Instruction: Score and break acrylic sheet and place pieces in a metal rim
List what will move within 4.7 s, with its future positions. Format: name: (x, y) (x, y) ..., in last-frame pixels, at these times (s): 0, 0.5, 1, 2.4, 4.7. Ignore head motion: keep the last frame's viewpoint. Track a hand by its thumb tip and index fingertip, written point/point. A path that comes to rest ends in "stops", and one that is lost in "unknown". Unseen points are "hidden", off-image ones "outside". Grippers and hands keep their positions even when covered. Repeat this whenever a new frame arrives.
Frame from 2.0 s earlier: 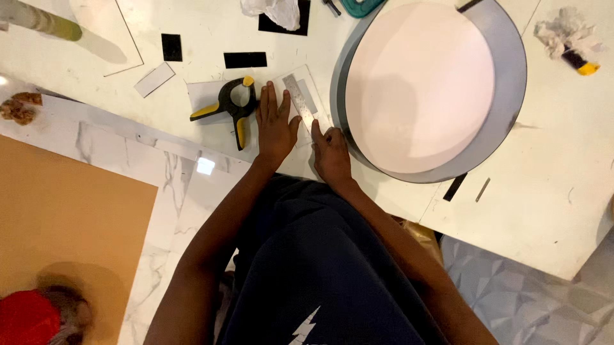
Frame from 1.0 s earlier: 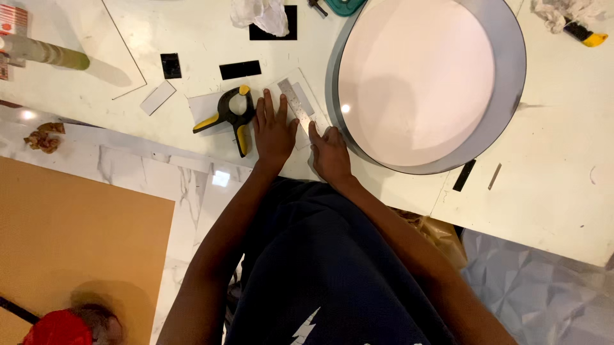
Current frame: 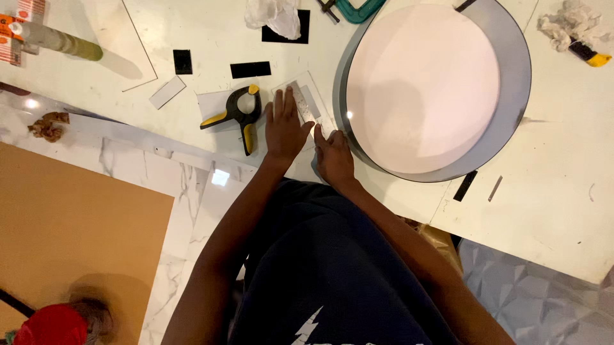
right hand: (318, 147)/(315, 126) (318, 148)/(315, 125) (318, 148)/(315, 124) (331, 176)/(331, 148) unknown

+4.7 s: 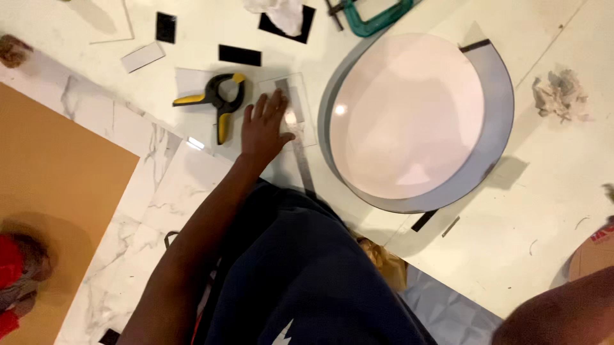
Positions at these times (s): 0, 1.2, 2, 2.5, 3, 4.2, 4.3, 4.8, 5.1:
yellow and black utility knife: hidden (306, 145) (285, 119) (285, 112) (284, 110) (284, 105) (282, 104) (283, 102) (286, 112)
left hand: (292, 137)/(284, 101) (289, 139)/(280, 101) (283, 126)/(279, 98) (283, 120)/(280, 97) (284, 120)/(281, 97) (286, 121)/(284, 96) stops

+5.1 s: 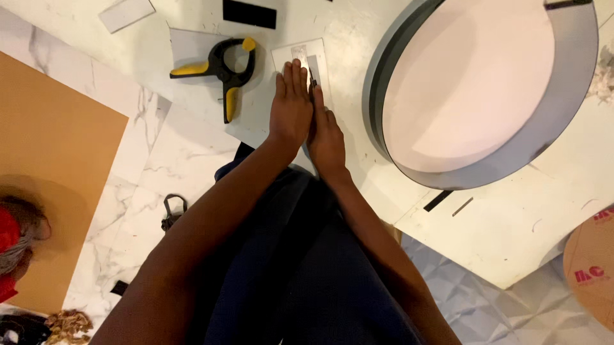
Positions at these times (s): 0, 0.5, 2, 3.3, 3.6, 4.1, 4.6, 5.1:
yellow and black utility knife: (313, 93) (318, 125) (312, 86) (314, 94) (314, 90) (314, 83) (320, 119) (339, 139)
left hand: (307, 103)/(305, 69) (304, 98)/(304, 68) (305, 101)/(304, 72) (301, 107)/(302, 72) (306, 107)/(302, 73) (302, 104)/(303, 72) (304, 95)/(304, 66) (309, 116)/(306, 73)
right hand: (311, 121)/(320, 89) (322, 146)/(325, 115) (311, 116)/(317, 73) (316, 119)/(320, 80) (312, 118)/(319, 77) (311, 116)/(319, 72) (320, 139)/(325, 107) (331, 156)/(347, 130)

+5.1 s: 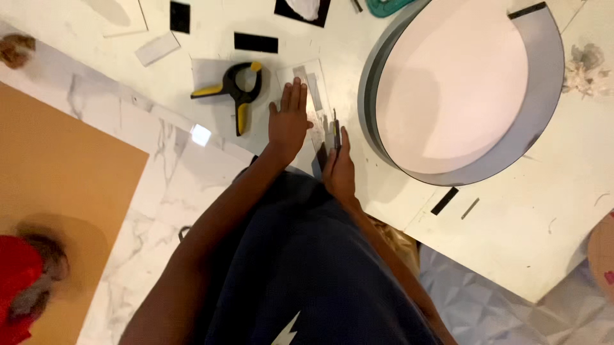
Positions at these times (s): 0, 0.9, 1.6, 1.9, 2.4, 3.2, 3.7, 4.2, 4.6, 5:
steel ruler: (315, 127) (343, 147) (348, 166) (360, 156) (380, 172) stops
yellow and black utility knife: (337, 136) (347, 137) (348, 157) (356, 147) (345, 147) (354, 172) (360, 191) stops
black acrylic piece with grey backing: (311, 93) (311, 93) (311, 93) (303, 101) (299, 93) (338, 140) (362, 168) (407, 186) (457, 224) (461, 235)
left hand: (311, 125)/(304, 86) (316, 118)/(304, 89) (294, 123)/(301, 83) (301, 128)/(306, 87) (305, 96)/(302, 111) (352, 164)/(359, 194) (418, 215)/(407, 222) (487, 253)/(481, 248) outside outside
right hand: (332, 153)/(344, 129) (329, 146)/(353, 127) (341, 167)/(350, 156) (349, 156)/(357, 148) (338, 155)/(338, 156) (332, 154)/(334, 148) (450, 230)/(439, 203) (501, 323)/(505, 311) outside outside

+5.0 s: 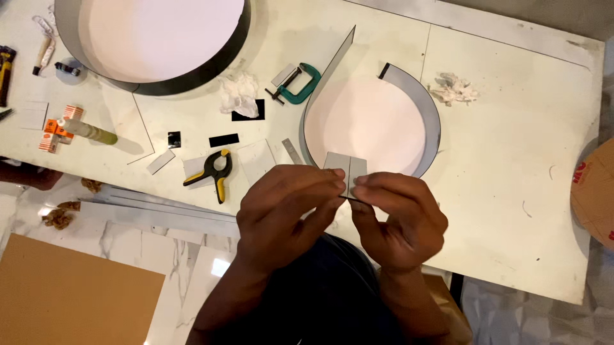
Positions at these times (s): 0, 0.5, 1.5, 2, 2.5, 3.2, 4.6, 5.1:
black acrylic piece with grey backing: (345, 173) (317, 175) (303, 166) (296, 149) (284, 137) (279, 135) (347, 183) (331, 176)
left hand: (344, 191)/(347, 189) (318, 194)/(320, 194) (300, 174)/(289, 159) (296, 152)/(302, 149) (287, 138)/(295, 137) (290, 148)/(292, 143) (311, 170)/(317, 178) (287, 165)/(301, 175)
right hand: (352, 188)/(355, 190) (327, 190)/(338, 193) (325, 172)/(334, 173) (309, 148)/(317, 141) (306, 136)/(311, 132) (289, 186)/(292, 185) (346, 187)/(345, 191) (330, 180)/(322, 189)

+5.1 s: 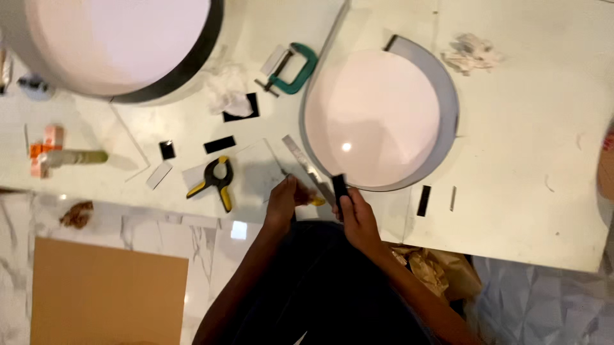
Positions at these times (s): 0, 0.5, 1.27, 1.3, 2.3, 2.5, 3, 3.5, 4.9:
black acrylic piece with grey backing: (341, 190) (306, 186) (310, 184) (309, 182) (416, 152) (395, 160) (384, 164) (385, 164) (360, 169)
left hand: (291, 177)/(308, 185) (268, 172)/(296, 169) (268, 158)/(302, 160) (268, 157)/(301, 160) (321, 155)/(307, 138) (308, 134)/(300, 110) (305, 123)/(301, 97) (302, 119)/(298, 97) (311, 153)/(292, 128)
right hand: (341, 196)/(332, 204) (318, 194)/(316, 208) (320, 193)/(317, 210) (321, 193)/(318, 210) (415, 165)/(409, 170) (398, 172)/(394, 175) (389, 176)/(388, 178) (389, 177)/(387, 180) (371, 182)/(366, 182)

